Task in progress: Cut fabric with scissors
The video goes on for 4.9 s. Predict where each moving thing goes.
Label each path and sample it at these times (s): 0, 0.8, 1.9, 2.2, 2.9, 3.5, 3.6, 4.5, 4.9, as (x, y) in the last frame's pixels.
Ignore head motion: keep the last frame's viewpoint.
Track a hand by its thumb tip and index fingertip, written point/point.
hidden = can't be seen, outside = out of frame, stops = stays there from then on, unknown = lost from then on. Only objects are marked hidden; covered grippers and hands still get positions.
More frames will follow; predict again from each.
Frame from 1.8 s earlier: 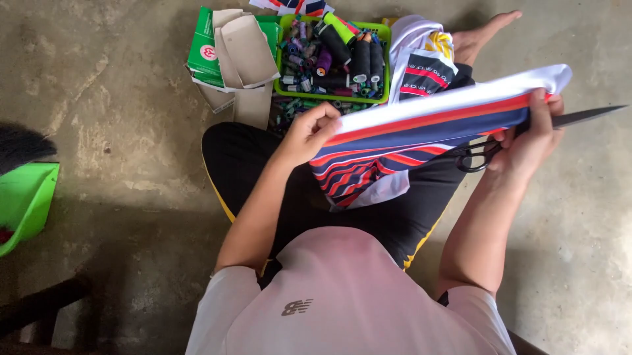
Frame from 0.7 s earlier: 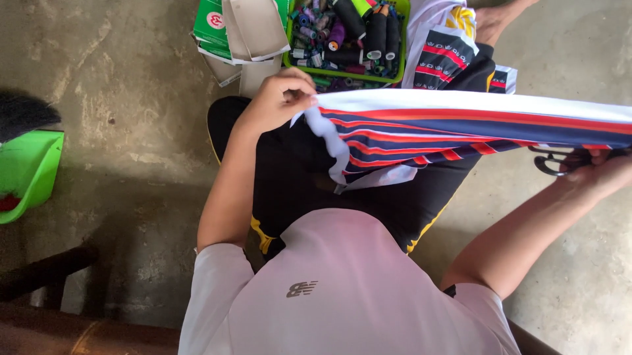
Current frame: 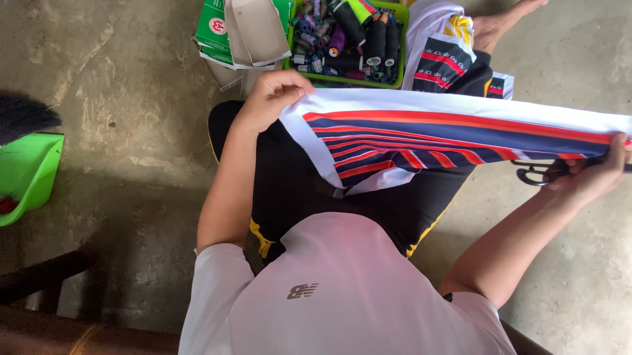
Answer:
navy, red and white striped fabric: (425, 136) (380, 102) (401, 154) (432, 145) (363, 156) (368, 154) (368, 163) (443, 57) (409, 82)
black scissors: (583, 170) (518, 98) (439, 203) (531, 185) (472, 199) (494, 190) (482, 205) (581, 131) (497, 168)
left hand: (302, 92)/(313, 91) (296, 77)/(296, 58) (359, 154)/(364, 162) (348, 155)/(346, 145) (282, 161)/(288, 156) (273, 164)/(270, 152) (279, 179)/(281, 167) (322, 113)/(328, 84) (338, 157)/(344, 143)
right hand: (619, 136)/(602, 156) (502, 72)/(522, 88) (479, 170)/(445, 191) (568, 174)/(537, 150) (462, 162)/(461, 185) (493, 162)/(486, 179) (470, 172)/(470, 189) outside/(611, 121) (489, 156)/(498, 155)

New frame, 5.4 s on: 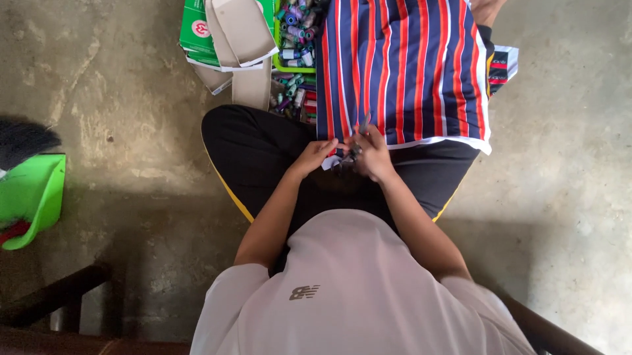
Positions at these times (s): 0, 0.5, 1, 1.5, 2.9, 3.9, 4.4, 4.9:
black scissors: (355, 148) (336, 137) (348, 138) (354, 140) (363, 168) (364, 182) (370, 178) (370, 178)
left hand: (340, 140)/(342, 144) (338, 141)/(339, 139) (347, 154)/(346, 148) (335, 140)/(340, 138) (349, 117)/(353, 83) (362, 113)/(371, 72) (350, 94)/(373, 80) (364, 136)/(376, 86)
right hand: (357, 134)/(354, 127) (339, 149)/(340, 140) (340, 161)/(351, 137) (348, 158)/(351, 141) (353, 202)/(353, 172) (356, 219)/(353, 176) (361, 218)/(358, 170) (361, 216)/(357, 167)

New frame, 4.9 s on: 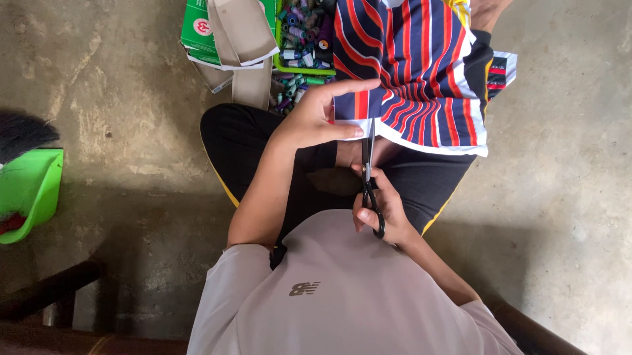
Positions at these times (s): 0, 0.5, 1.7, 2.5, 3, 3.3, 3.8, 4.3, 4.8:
left hand: (364, 132)/(376, 81) (368, 144)/(384, 98) (372, 140)/(383, 92) (370, 140)/(383, 97) (370, 140)/(383, 92) (370, 141)/(382, 91) (368, 143)/(381, 90) (367, 145)/(379, 92) (365, 138)/(374, 86)
right hand: (359, 212)/(356, 163) (357, 215)/(355, 160) (358, 217)/(356, 166) (360, 213)/(357, 166) (359, 210)/(357, 169) (355, 207)/(357, 170) (351, 205)/(354, 172) (349, 205)/(353, 173) (345, 206)/(355, 172)

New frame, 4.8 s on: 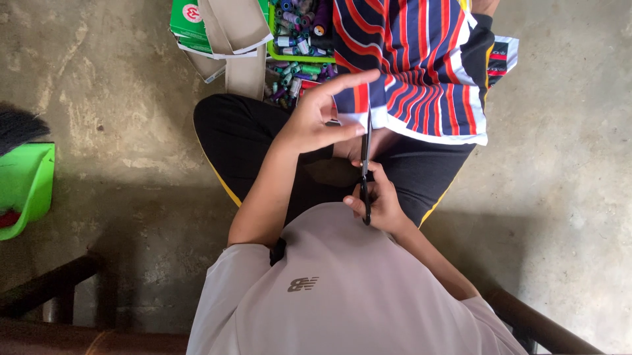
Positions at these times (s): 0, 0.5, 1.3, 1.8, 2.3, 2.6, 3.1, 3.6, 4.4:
navy, red and white striped fabric: (409, 67) (405, 78) (400, 67) (395, 71) (396, 64) (392, 67) (422, 49) (411, 88) (413, 84)
black scissors: (365, 166) (392, 163) (383, 159) (365, 187) (404, 141) (399, 137) (598, 88) (492, 146) (367, 146)
left hand: (364, 129)/(374, 74) (356, 169)/(366, 152) (367, 160)/(372, 152) (320, 136)/(317, 134) (326, 139)/(324, 139) (291, 116)/(297, 116) (308, 76)/(312, 73) (344, 156)/(343, 137) (340, 158)/(350, 149)
right hand: (344, 198)/(354, 164) (381, 145)/(386, 139) (376, 142)/(368, 143) (367, 207)/(367, 185) (396, 147)/(413, 125) (393, 145)/(399, 125) (575, 99)/(629, 81) (483, 148)/(502, 143) (352, 162)/(357, 148)

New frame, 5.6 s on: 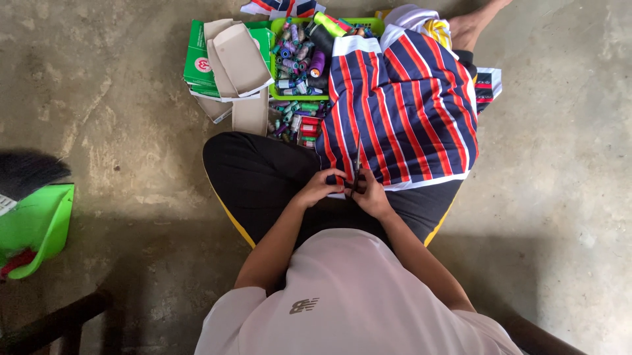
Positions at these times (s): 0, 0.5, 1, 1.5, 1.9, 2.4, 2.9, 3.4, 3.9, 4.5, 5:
navy, red and white striped fabric: (398, 113) (399, 113) (401, 117) (404, 101) (397, 101) (380, 109) (377, 104) (374, 104) (375, 105) (374, 109) (372, 109)
black scissors: (357, 176) (360, 176) (372, 170) (428, 159) (427, 180) (405, 192) (402, 193) (401, 197) (395, 197) (386, 192) (385, 190)
left hand: (343, 189)/(348, 175) (345, 189)/(349, 179) (350, 189)/(356, 169) (394, 141)/(408, 118) (396, 123)/(414, 86) (382, 128)/(401, 84) (376, 141)/(402, 97) (365, 145)/(396, 107) (371, 159)/(395, 97) (372, 173)/(388, 101) (371, 178)/(389, 104)
right hand: (343, 191)/(355, 174) (349, 189)/(360, 170) (368, 181)/(369, 167) (443, 191)/(420, 157) (428, 230)/(416, 173) (424, 241)/(396, 188) (424, 242)/(393, 192) (420, 236)/(396, 198) (411, 242)/(387, 194) (392, 233)/(378, 181) (388, 230)/(378, 180)

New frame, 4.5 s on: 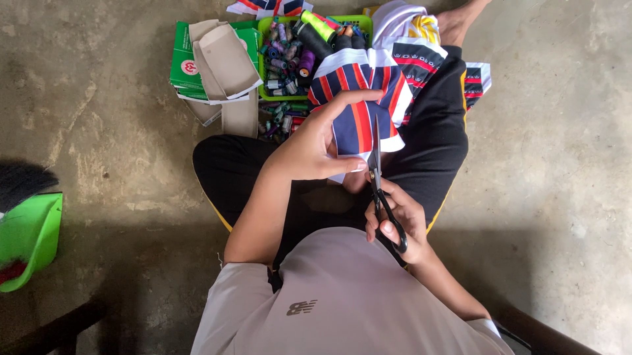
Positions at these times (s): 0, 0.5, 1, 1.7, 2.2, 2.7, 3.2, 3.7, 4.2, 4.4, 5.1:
navy, red and white striped fabric: (362, 102) (360, 102) (356, 103) (356, 103) (355, 103) (355, 103) (354, 102) (354, 103) (355, 102) (354, 101) (353, 113)
black scissors: (377, 185) (377, 183) (375, 183) (372, 185) (370, 187) (369, 186) (368, 187) (365, 187) (363, 192) (382, 172) (362, 163)
left hand: (362, 167)/(377, 93) (361, 171)/(377, 96) (361, 171)/(374, 102) (357, 174)/(368, 101) (355, 176)/(366, 101) (355, 178)/(367, 101) (355, 179)/(366, 102) (353, 181)/(364, 106) (349, 156)/(352, 90) (347, 147)/(343, 114) (324, 175)/(333, 174)
right hand: (385, 226)/(369, 175) (380, 224)/(370, 174) (376, 225)/(370, 175) (372, 227)/(367, 177) (369, 229)/(367, 181) (367, 228)/(366, 181) (363, 228)/(365, 183) (359, 227)/(362, 184) (352, 225)/(365, 185) (353, 200)/(379, 165) (350, 162)/(353, 164)

